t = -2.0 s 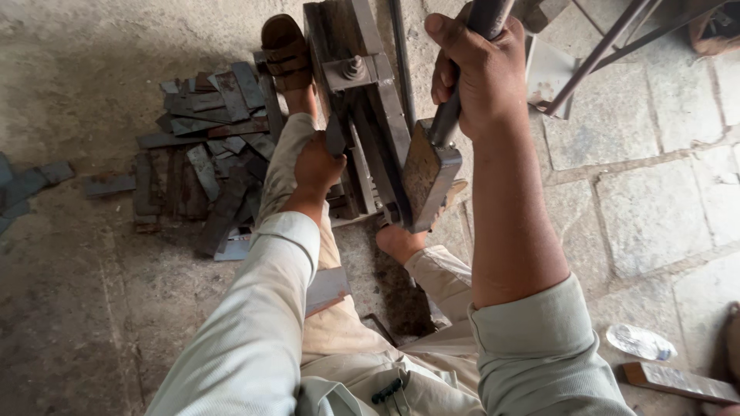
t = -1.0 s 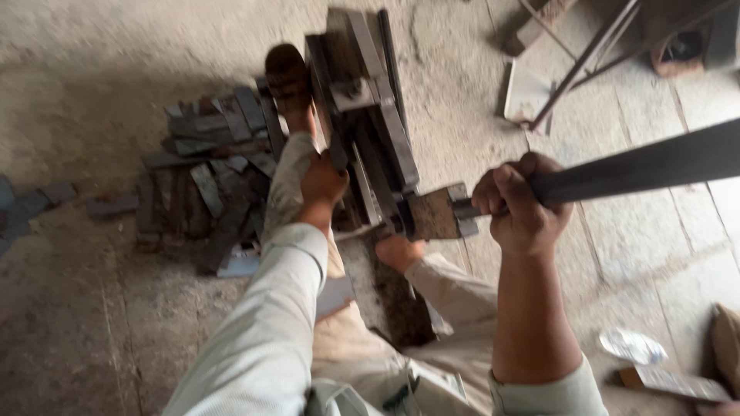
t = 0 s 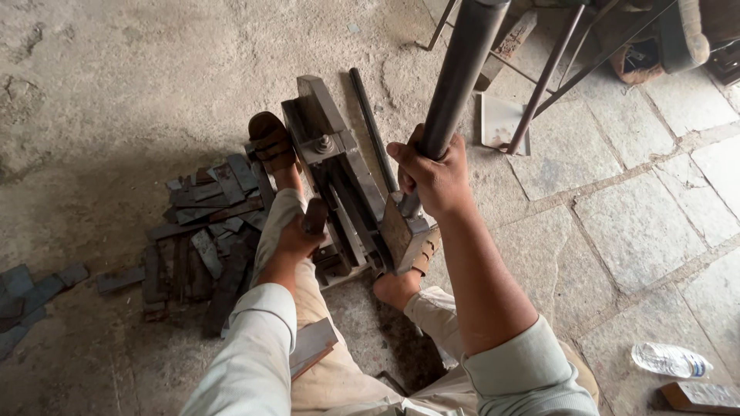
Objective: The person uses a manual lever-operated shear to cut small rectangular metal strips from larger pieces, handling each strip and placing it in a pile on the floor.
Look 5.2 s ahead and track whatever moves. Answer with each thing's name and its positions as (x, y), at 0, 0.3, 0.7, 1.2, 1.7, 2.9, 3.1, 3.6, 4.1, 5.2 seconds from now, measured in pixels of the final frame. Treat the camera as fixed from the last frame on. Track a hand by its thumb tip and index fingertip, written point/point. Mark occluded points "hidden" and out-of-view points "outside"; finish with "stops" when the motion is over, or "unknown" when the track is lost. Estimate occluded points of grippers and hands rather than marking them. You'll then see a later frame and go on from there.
shear lever handle: (436, 139) (433, 133) (426, 135) (416, 128) (405, 124) (420, 141) (419, 139) (413, 150) (405, 148) (404, 145)
small metal strip: (314, 216) (317, 210) (319, 205) (319, 201) (319, 194) outside hidden hidden hidden hidden
small metal strip: (312, 341) (312, 341) (312, 341) (312, 341) (312, 341) (312, 341) (312, 341) (322, 340) (336, 229) (320, 198)
left hand: (326, 236)/(309, 220) (326, 229)/(308, 208) (325, 226)/(303, 199) (325, 220)/(304, 194) (326, 218)/(304, 191) (99, 251)/(25, 249) (223, 318)/(211, 301) (302, 375)/(295, 337) (338, 253)/(321, 232) (327, 216)/(304, 197)
right hand: (392, 146)/(415, 166) (389, 143)/(411, 161) (384, 138)/(407, 156) (376, 124)/(400, 142) (376, 119)/(395, 133) (401, 108)/(411, 118) (396, 104)/(411, 110) (387, 103)/(396, 112) (384, 105)/(390, 116) (399, 99)/(399, 123)

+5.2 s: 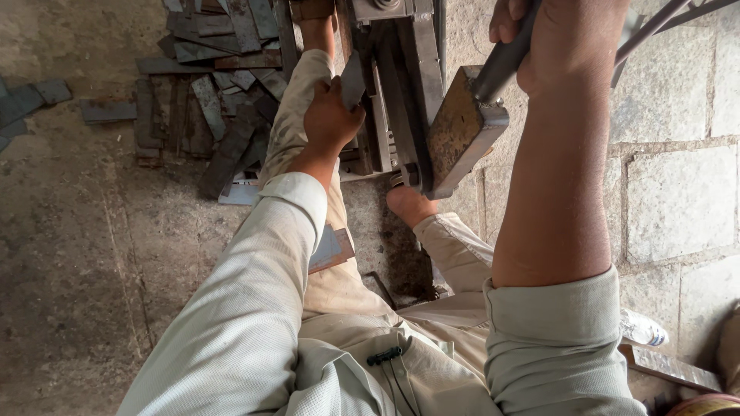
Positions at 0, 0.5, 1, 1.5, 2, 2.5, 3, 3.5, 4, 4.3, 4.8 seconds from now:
shear lever handle: (520, 40) (527, 70) (612, 211) (559, 53) (524, 38) (515, 37) (605, 304) (561, 102) (546, 93) (541, 90) (527, 58)
small metal strip: (353, 81) (354, 81) (351, 90) (339, 89) (345, 87) (348, 83) (347, 84) outside hidden hidden hidden
small metal strip: (325, 247) (325, 247) (325, 247) (325, 247) (325, 247) (325, 247) (325, 247) (325, 247) (306, 251) (310, 242) (351, 107)
left hand: (358, 108)/(335, 75) (360, 108)/(340, 80) (351, 115)/(326, 89) (343, 116)/(327, 88) (346, 116)/(330, 74) (351, 108)/(333, 66) (352, 112)/(330, 72) (140, 91)/(96, 99) (284, 291)/(276, 255) (290, 268)/(287, 235) (353, 125)/(339, 114)
right hand: outside (562, 9)/(572, 25) (579, 171)/(585, 203) outside/(555, 31) outside outside (579, 249)/(577, 269) (550, 59)/(573, 73) (541, 6)/(546, 31) (543, 2)/(544, 24) outside/(527, 6)

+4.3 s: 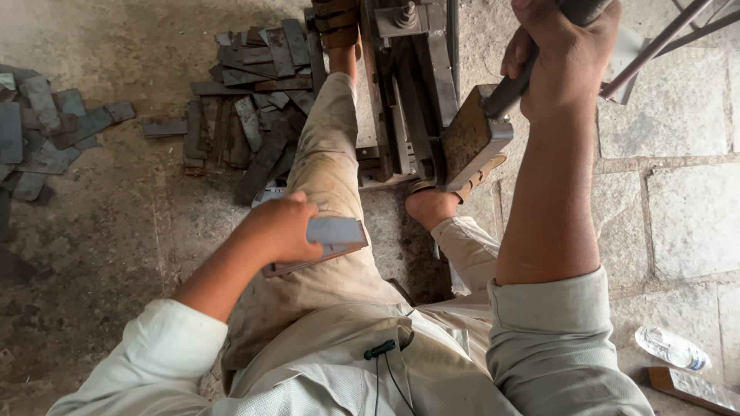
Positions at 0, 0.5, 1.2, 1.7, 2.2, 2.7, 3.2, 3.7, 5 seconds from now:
shear lever handle: (532, 64) (520, 42) (510, 37) (514, 38) (576, 141) (578, 115) (563, 24) outside (508, 47)
small metal strip: (332, 230) (371, 111) (370, 94) (369, 92) (371, 100) (362, 125) (362, 105) (356, 104) (360, 124)
small metal strip: (345, 246) (345, 246) (345, 246) (345, 246) (345, 246) (345, 246) (345, 246) hidden (321, 228)
left hand: (313, 246)/(312, 217) (373, 126)/(360, 118) (373, 124)/(356, 85) (373, 124)/(356, 86) (376, 125)/(359, 88) (353, 126)/(357, 121) (363, 141)/(363, 141) (368, 142)/(365, 138) (315, 238)/(305, 232)
right hand: outside/(530, 7) outside outside/(512, 13) outside/(522, 15) (567, 110)/(578, 135) (549, 89)/(559, 118) outside/(543, 26) outside outside/(514, 5)

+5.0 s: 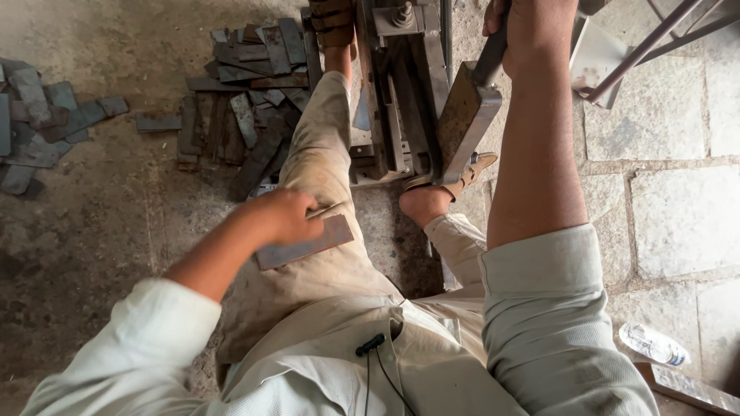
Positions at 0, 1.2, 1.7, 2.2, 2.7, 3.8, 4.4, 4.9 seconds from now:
shear lever handle: (501, 35) (497, 22) (498, 25) (524, 88) (557, 167) (490, 20) (490, 26) (487, 25)
small metal strip: (321, 213) (367, 80) (367, 80) (369, 78) (362, 93) stops
left hand: (316, 221)/(306, 216) (368, 111)/(351, 79) (369, 110)/(352, 80) (372, 111)/(356, 82) (365, 120)/(355, 99) (353, 103)/(360, 108) stops

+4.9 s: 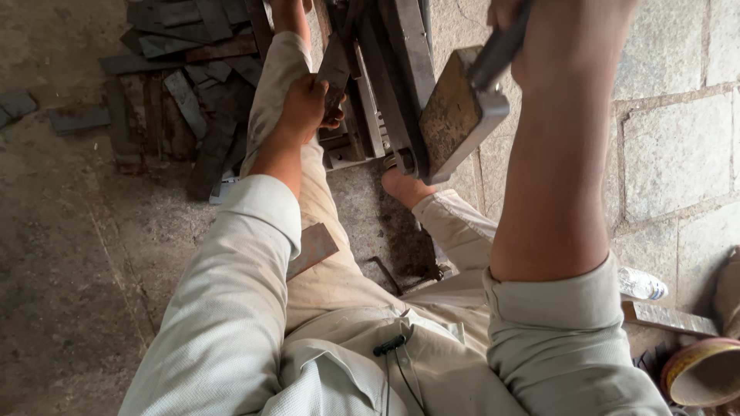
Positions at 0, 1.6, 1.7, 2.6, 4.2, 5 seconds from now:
shear lever handle: (511, 29) hidden hidden (541, 52) (532, 54) (598, 327)
small metal strip: (313, 248) (302, 298) (307, 291) (355, 127) (346, 80) (337, 98)
left hand: (323, 81)/(333, 87) (305, 290)/(292, 255) (303, 286)/(293, 263) (354, 145)/(336, 122) (351, 103)/(334, 83) (352, 112)/(327, 83)

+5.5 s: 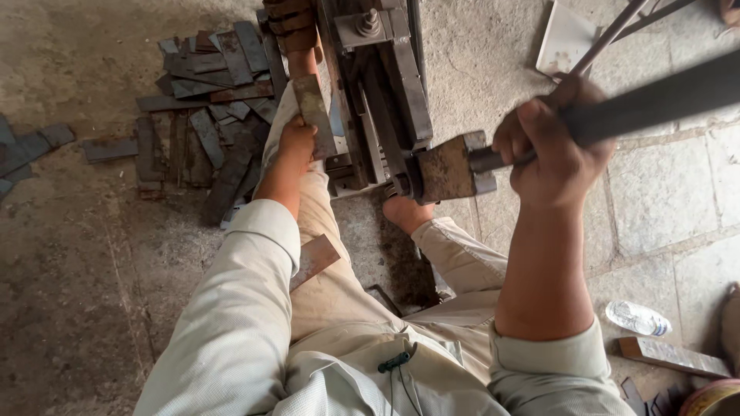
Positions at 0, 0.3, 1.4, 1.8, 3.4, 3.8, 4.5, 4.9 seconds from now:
shear lever handle: (572, 127) (520, 56) (483, 49) hidden hidden (496, 74) (480, 62) (483, 61)
small metal strip: (313, 116) (335, 111) (339, 95) (339, 96) outside hidden hidden hidden
small metal strip: (314, 260) (314, 260) (314, 260) (314, 260) (324, 259) (358, 166) (341, 105) (339, 105)
left hand: (316, 124)/(316, 115) (346, 138)/(319, 102) (343, 129)/(325, 86) (343, 129)/(324, 86) (320, 283)/(310, 248) (359, 188)/(345, 167) (346, 132)/(322, 104) (346, 132)/(323, 105)
right hand: (532, 105)/(551, 131) (495, 16)/(514, 41) outside/(487, 24) unknown

